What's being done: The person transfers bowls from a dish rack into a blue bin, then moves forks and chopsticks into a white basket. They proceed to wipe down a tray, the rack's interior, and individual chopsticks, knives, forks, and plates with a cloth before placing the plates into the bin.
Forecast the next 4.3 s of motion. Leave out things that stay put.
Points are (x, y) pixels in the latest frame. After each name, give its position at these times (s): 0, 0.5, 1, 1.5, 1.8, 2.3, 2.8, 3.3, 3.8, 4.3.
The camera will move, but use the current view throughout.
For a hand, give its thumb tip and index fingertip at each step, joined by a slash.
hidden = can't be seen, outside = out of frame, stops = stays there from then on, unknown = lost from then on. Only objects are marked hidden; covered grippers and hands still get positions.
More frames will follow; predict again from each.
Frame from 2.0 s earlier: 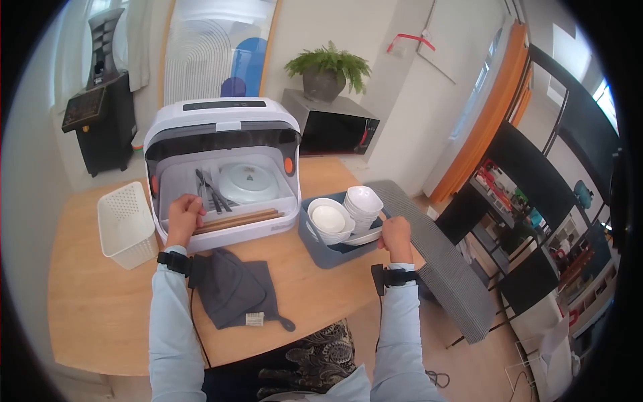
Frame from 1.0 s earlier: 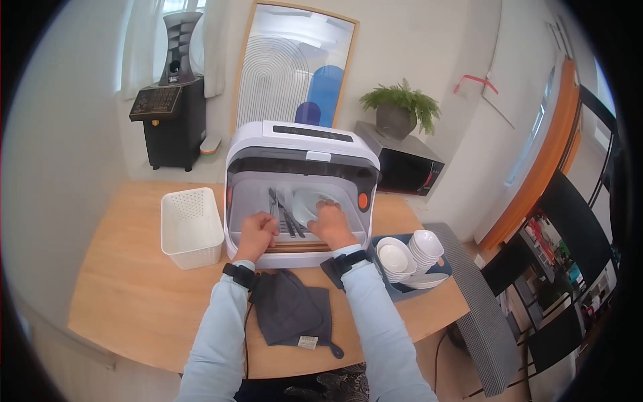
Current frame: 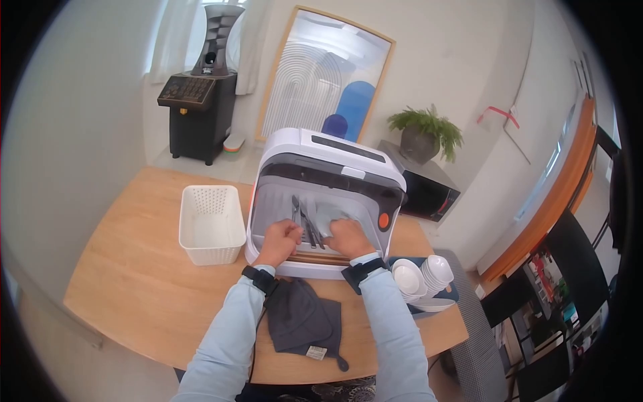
pale blue square plate: (335, 218) (335, 217) (348, 217) (342, 215) (352, 217) (339, 233) (334, 238) (333, 248) (360, 259) (455, 283)
left hand: (301, 230)/(300, 233) (319, 221)/(316, 217) (336, 224)/(331, 221) (314, 207)/(315, 204) (296, 200)/(302, 212) (316, 249)/(318, 244) (302, 246)/(304, 240) (298, 248)/(299, 247) (308, 243)/(321, 252) (381, 294)/(378, 294)
right hand: (326, 240)/(334, 233) (334, 238)/(341, 233) (332, 238)/(345, 232) (368, 229)/(365, 214) (383, 228)/(383, 223) (364, 239)/(363, 234) (380, 244)/(386, 236) (334, 278)/(347, 259) (381, 294)/(383, 282) (475, 307)/(481, 302)

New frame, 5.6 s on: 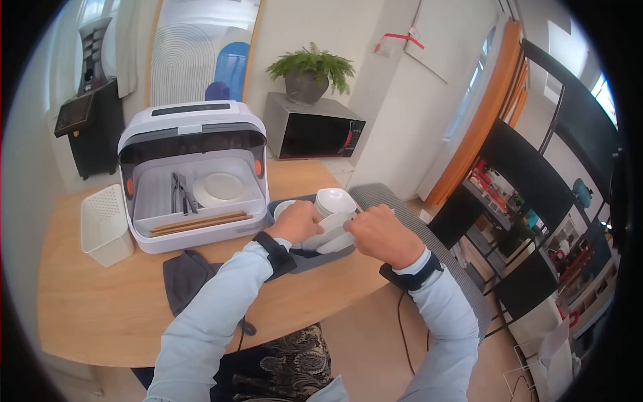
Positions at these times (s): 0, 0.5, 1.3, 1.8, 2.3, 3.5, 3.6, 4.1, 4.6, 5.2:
pale blue square plate: (333, 230) (328, 226) (300, 245) (300, 245) (300, 245) (300, 245) (300, 245) (300, 245) (329, 245) (334, 239)
round white plate: (221, 188) (221, 188) (221, 188) (212, 183) (215, 185) (210, 192) (210, 192) (269, 213) (373, 220) (385, 220)
left hand: (318, 230)/(315, 224) (296, 227)/(297, 223) (175, 197)/(175, 198) (172, 198)/(174, 201) (173, 199)/(174, 202) (179, 188)/(185, 189) (178, 189)/(185, 191) (225, 194)/(239, 216) (316, 259)/(310, 245) (314, 252)/(312, 241)
right hand: (364, 234)/(359, 233) (318, 235)/(307, 226) (240, 217)/(234, 207) (204, 202)/(210, 189) (211, 187)/(210, 182) (238, 187)/(244, 181) (239, 199)/(250, 181) (311, 235)/(303, 223) (410, 239)/(411, 226) (417, 229)/(420, 220)

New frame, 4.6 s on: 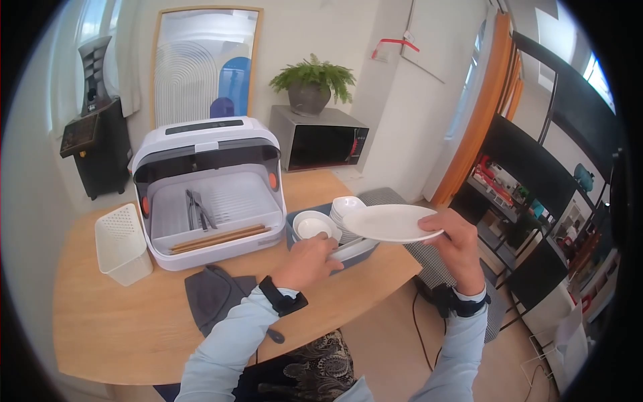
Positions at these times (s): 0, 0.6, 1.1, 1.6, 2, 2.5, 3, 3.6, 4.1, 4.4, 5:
round white plate: (393, 223) (403, 221) (369, 218) (352, 235) (342, 236) (347, 239) (344, 241) (329, 243) stops
left hand: (340, 265)/(333, 251) (338, 258)/(335, 248) (333, 262)/(329, 258) (327, 262)/(320, 259) (328, 257)/(323, 235) (343, 265)/(335, 234) (343, 263)/(330, 235) (198, 226)/(191, 218) (179, 239)/(178, 235) stops
right hand: (429, 237)/(429, 225) (434, 228)/(436, 219) (396, 212)/(400, 203) (373, 231)/(371, 221) (359, 234)/(355, 220) (354, 243)/(359, 235) (344, 249)/(344, 225) (281, 248)/(281, 237) (206, 219)/(211, 216) (206, 219)/(209, 215) (220, 206)/(226, 211)

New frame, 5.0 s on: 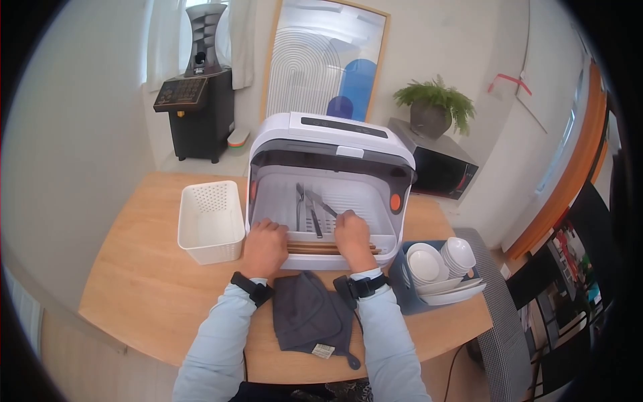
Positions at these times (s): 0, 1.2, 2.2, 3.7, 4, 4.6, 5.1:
steel table knife: (325, 205) (290, 215) (313, 205) (286, 196) (264, 207) (220, 235) (230, 241)
left hand: (285, 237)/(285, 234) (318, 222)/(327, 224) (300, 214)/(298, 195) (268, 199)/(275, 199) (269, 203)/(281, 208) (215, 219)/(215, 220) (220, 236)/(212, 243)
right hand: (340, 215)/(344, 221) (354, 214)/(349, 224) (375, 200)/(374, 202) (339, 213)/(342, 217) (306, 225)/(310, 227) (327, 224)/(332, 224) (315, 230)/(324, 228)

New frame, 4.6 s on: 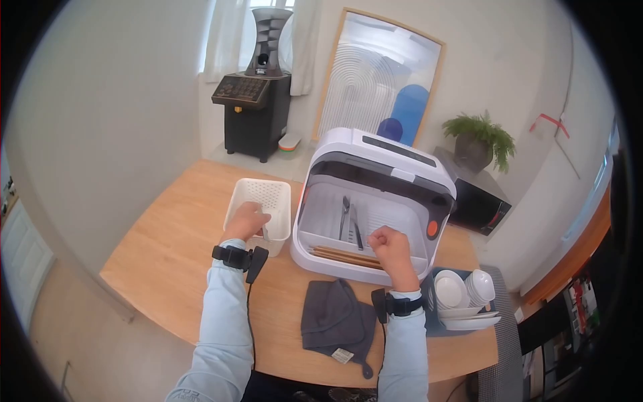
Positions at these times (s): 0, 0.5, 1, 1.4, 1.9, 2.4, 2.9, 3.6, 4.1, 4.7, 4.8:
steel table knife: (264, 231) (276, 238) (264, 249) (260, 244) stops
steel table knife: (357, 228) (354, 227) (362, 232) (374, 227) (352, 246) (247, 253) (253, 234) (245, 238) stops
left hand: (265, 215)/(264, 216) (269, 232)/(259, 236) (257, 261)/(251, 251) (348, 257)/(344, 259) (332, 268)/(331, 280) (238, 271)/(240, 266) (256, 246)/(251, 234) (338, 268)/(331, 258) stops
right hand: (371, 238)/(375, 238) (357, 241)/(365, 242) (364, 243)/(364, 248) (368, 250)/(367, 256) (377, 265)/(373, 272) (372, 268)/(373, 270) (371, 269)/(372, 271) (371, 269)/(371, 273) (351, 222)/(352, 228) (339, 227)/(348, 228) (342, 225)/(350, 226)

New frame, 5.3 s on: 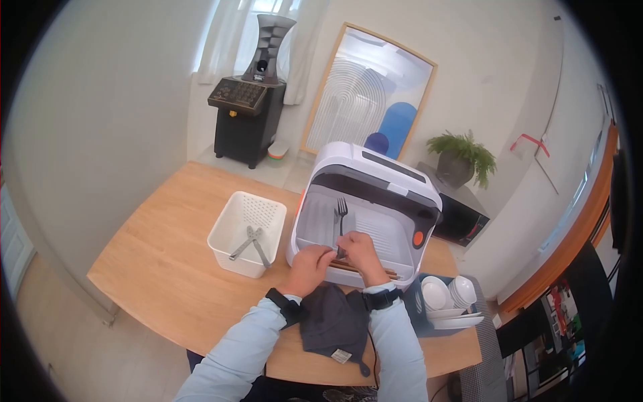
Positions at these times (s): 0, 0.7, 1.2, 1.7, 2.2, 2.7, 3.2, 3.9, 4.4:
steel fork: (342, 222) (339, 230) (241, 226) (235, 232) (230, 237) stops
left hand: (332, 256)/(330, 254) (331, 257)/(327, 259) (239, 239)/(238, 239) (281, 234)/(276, 228) (330, 256)/(327, 257) (330, 257)/(328, 256) (328, 257)/(327, 257) (327, 258)/(324, 259) (324, 260)/(323, 260)
right hand: (340, 240)/(339, 245) (341, 284)/(342, 284) (354, 280)/(356, 280) (356, 279)/(358, 278) (368, 263)/(366, 261) (335, 223)/(333, 227) (337, 217)/(337, 221) (338, 213)/(340, 214) (337, 212)/(342, 215)

